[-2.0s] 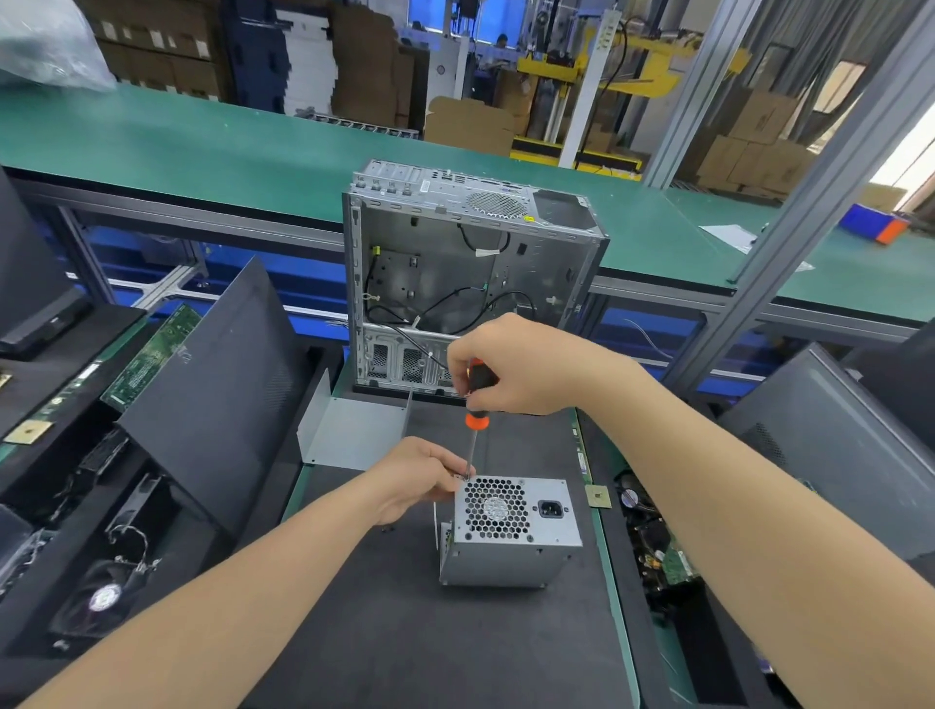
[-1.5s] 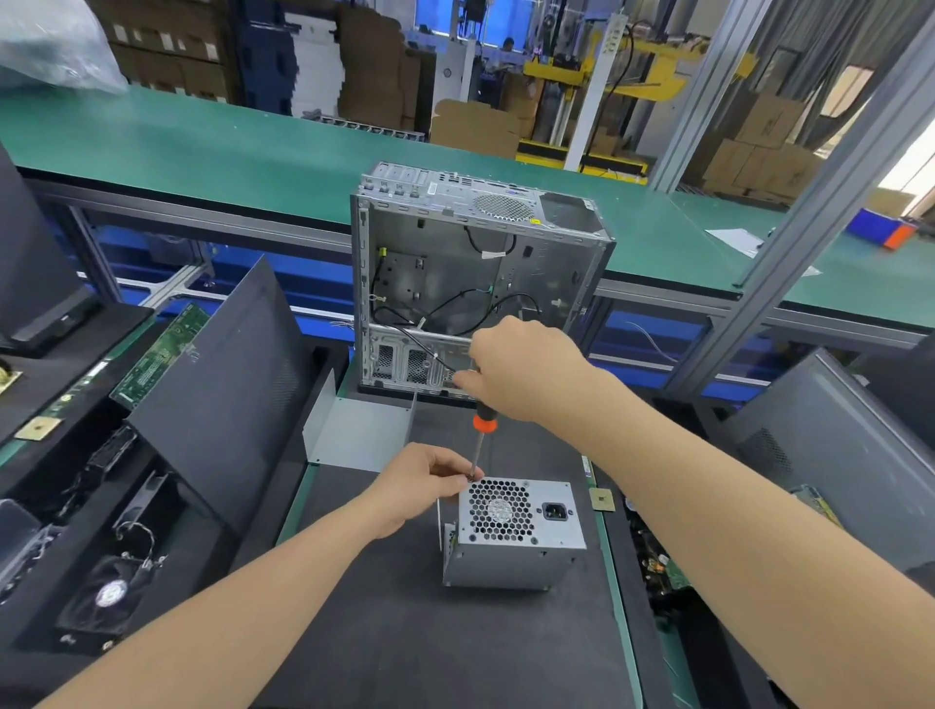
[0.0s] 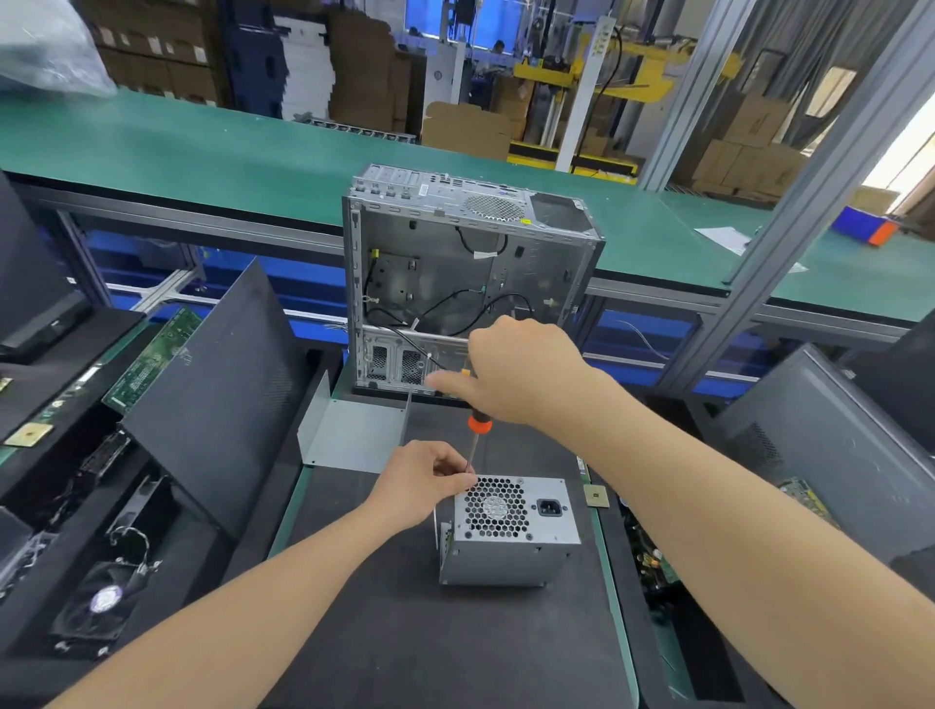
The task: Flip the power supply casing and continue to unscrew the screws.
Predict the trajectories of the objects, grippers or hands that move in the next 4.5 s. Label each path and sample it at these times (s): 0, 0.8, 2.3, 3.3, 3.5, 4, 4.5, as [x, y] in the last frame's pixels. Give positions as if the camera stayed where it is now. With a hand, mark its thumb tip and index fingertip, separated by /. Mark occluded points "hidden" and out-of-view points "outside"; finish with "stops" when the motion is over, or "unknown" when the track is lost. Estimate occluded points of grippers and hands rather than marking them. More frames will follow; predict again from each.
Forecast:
orange and black screwdriver: [479, 422] [474, 419] [446, 410] [506, 408] [535, 417] [550, 430] [554, 429]
left hand: [474, 476]/[468, 478] [470, 480]/[468, 477] [368, 503]/[372, 504] [482, 441]/[494, 449] [491, 458]/[517, 473] [482, 469]/[514, 473] [474, 472]/[510, 477]
right hand: [433, 379]/[498, 375] [446, 381]/[473, 380] [438, 379]/[444, 369] [493, 375]/[505, 371] [526, 386]/[537, 383] [545, 402]/[552, 398] [547, 402]/[555, 398]

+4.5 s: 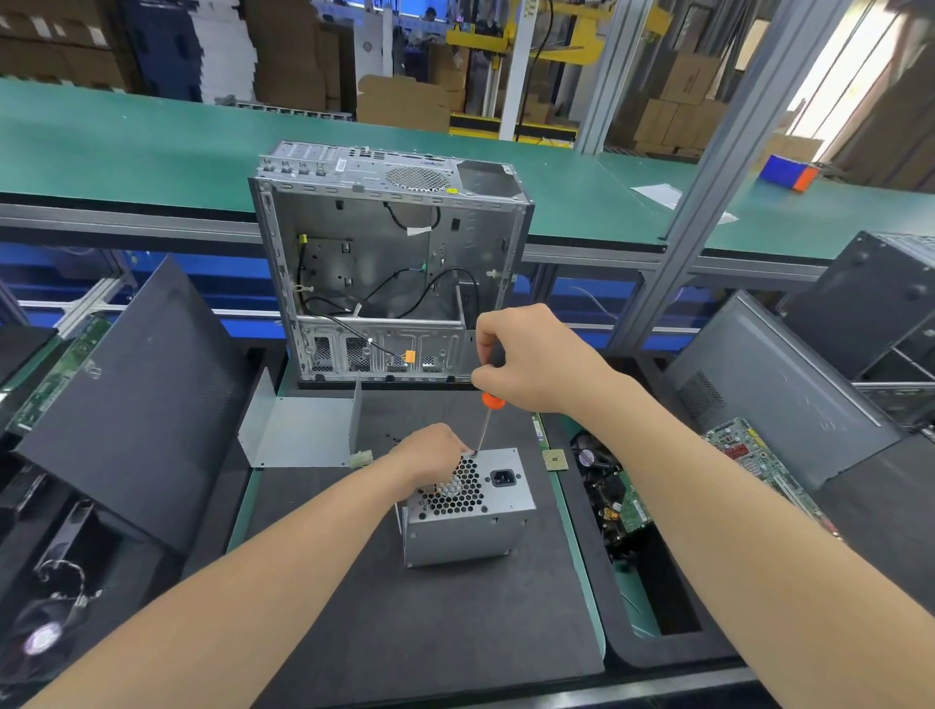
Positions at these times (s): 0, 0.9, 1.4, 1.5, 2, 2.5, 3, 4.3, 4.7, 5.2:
left hand: [426, 452]/[465, 452] [427, 452]/[468, 458] [433, 453]/[470, 463] [433, 452]/[469, 461] [434, 449]/[471, 461] [441, 451]/[466, 454] [462, 451]/[473, 451] [477, 442]/[465, 450] stops
right hand: [483, 373]/[491, 367] [481, 365]/[492, 362] [484, 364]/[497, 360] [482, 365]/[495, 360] [483, 364]/[498, 361] [470, 353]/[492, 354] [509, 387]/[481, 379] [468, 338]/[502, 349] [479, 378]/[469, 382] [455, 330]/[502, 340]

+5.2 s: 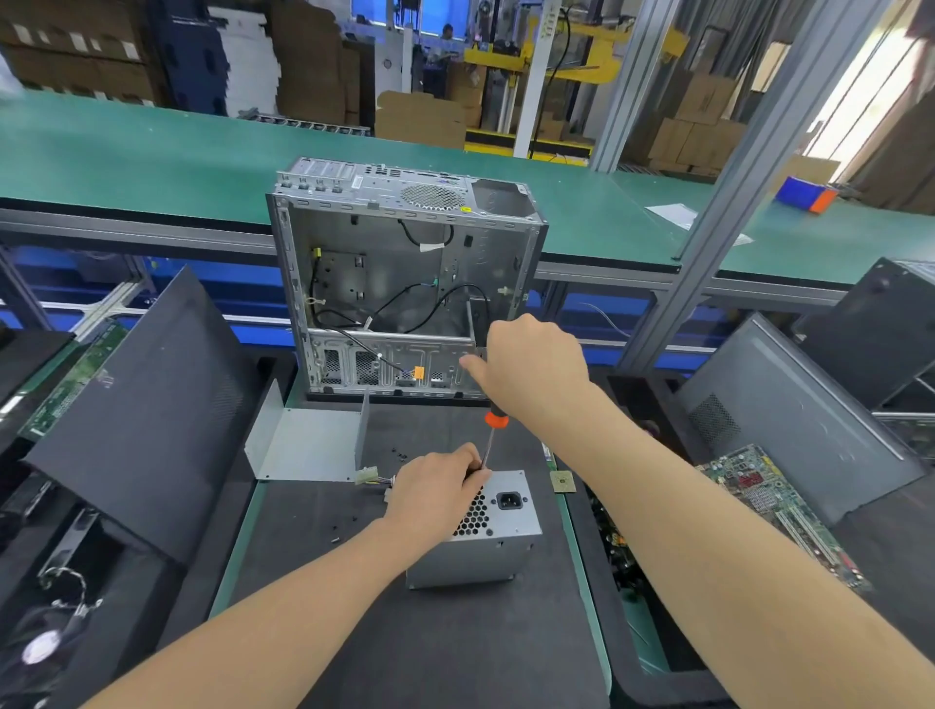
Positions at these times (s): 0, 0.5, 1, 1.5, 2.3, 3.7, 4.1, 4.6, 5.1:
left hand: [484, 462]/[469, 472] [484, 462]/[468, 473] [484, 463]/[470, 471] [483, 462]/[470, 471] [484, 463]/[470, 473] [469, 488]/[477, 472] [468, 491]/[475, 467] [482, 472]/[474, 465] [474, 493]/[475, 465]
right hand: [465, 349]/[511, 362] [498, 407]/[488, 407] [478, 370]/[500, 376] [473, 413]/[473, 397] [500, 410]/[471, 398] [481, 390]/[476, 381] [450, 372]/[504, 379] [502, 407]/[471, 402] [480, 377]/[484, 384]

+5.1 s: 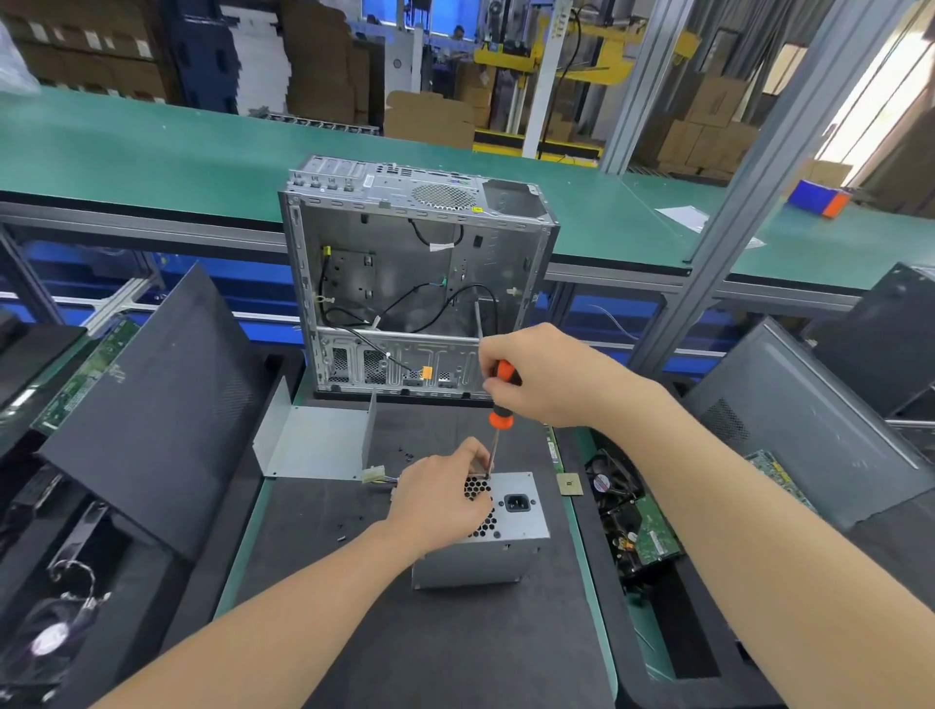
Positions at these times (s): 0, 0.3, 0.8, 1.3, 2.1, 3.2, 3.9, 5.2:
orange and black screwdriver: [501, 417] [510, 419] [502, 410] [498, 413] [503, 415] [488, 417] [505, 412] [394, 421]
left hand: [481, 494]/[483, 466] [484, 493]/[484, 466] [531, 510]/[475, 479] [535, 506]/[475, 474] [533, 505]/[476, 473] [534, 504]/[477, 470] [493, 470]/[488, 472] [340, 537]/[341, 542]
right hand: [491, 378]/[494, 385] [538, 399]/[500, 404] [488, 385]/[496, 369] [487, 384]/[489, 378] [507, 399]/[499, 401] [463, 402]/[480, 387] [487, 371]/[506, 374] [382, 379]/[399, 384]

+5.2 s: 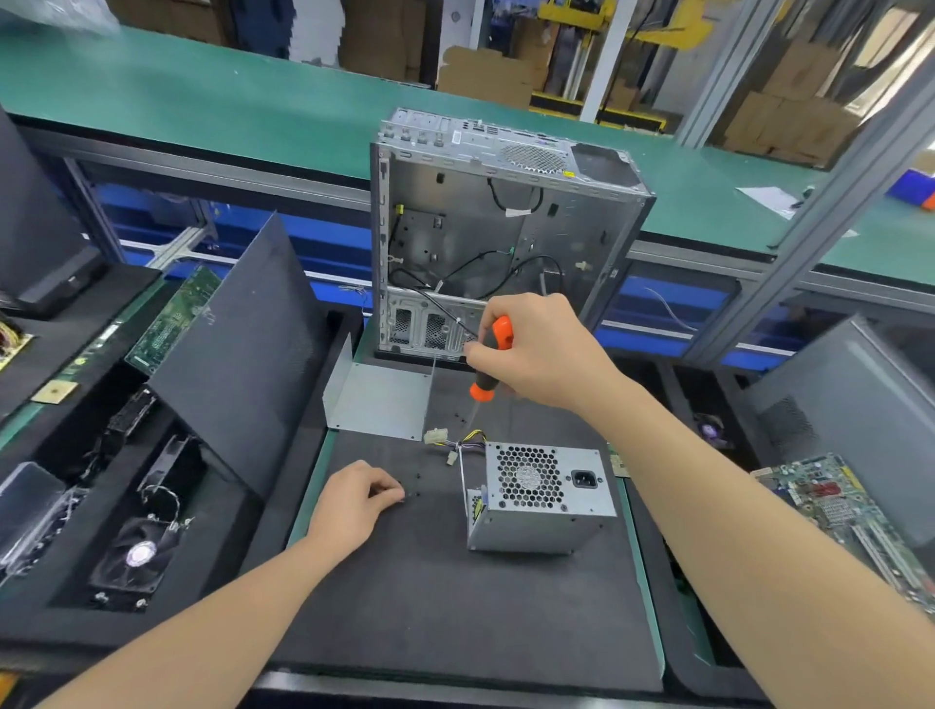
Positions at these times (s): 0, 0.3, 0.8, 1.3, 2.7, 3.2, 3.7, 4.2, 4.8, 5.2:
orange and black screwdriver: [484, 386] [494, 386] [541, 432] [542, 444] [539, 443] [536, 440] [531, 442] [541, 450] stops
left hand: [402, 493]/[405, 497] [398, 479]/[401, 489] [470, 465]/[496, 466] [481, 491]/[510, 506] [480, 494]/[507, 506] [514, 496]/[520, 495] [508, 505]/[502, 502] [506, 502]/[503, 499] [515, 504]/[522, 506] [514, 505]/[510, 505]
right hand: [474, 344]/[490, 349] [488, 344]/[506, 353] [522, 383]/[553, 387] [528, 391]/[551, 396] [530, 425]/[530, 405] [520, 419]/[547, 399] [507, 412]/[521, 413] [526, 429]/[543, 416] [537, 448]/[537, 434] [497, 368]/[577, 390]

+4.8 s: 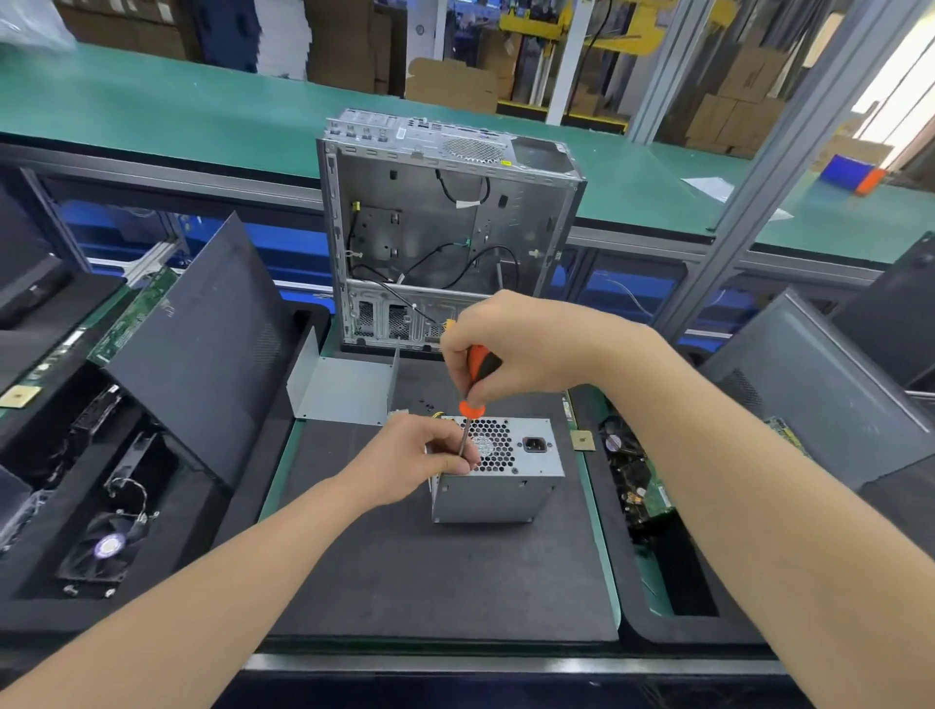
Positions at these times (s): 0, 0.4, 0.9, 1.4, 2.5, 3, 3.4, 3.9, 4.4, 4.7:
left hand: [466, 467]/[471, 466] [465, 469]/[460, 467] [479, 426]/[482, 415] [485, 410]/[488, 403] [486, 416]/[495, 408] [489, 412]/[497, 404] [487, 416]/[496, 414] [433, 428]/[428, 424] [447, 442]/[448, 452] [450, 442]/[459, 447]
right hand: [471, 402]/[469, 389] [431, 331]/[503, 346] [467, 393]/[454, 378] [447, 340]/[480, 340] [480, 401]/[471, 393] [450, 359]/[486, 355] [481, 400]/[463, 388] [443, 349]/[495, 350] [448, 351]/[503, 353] [453, 354]/[504, 356]

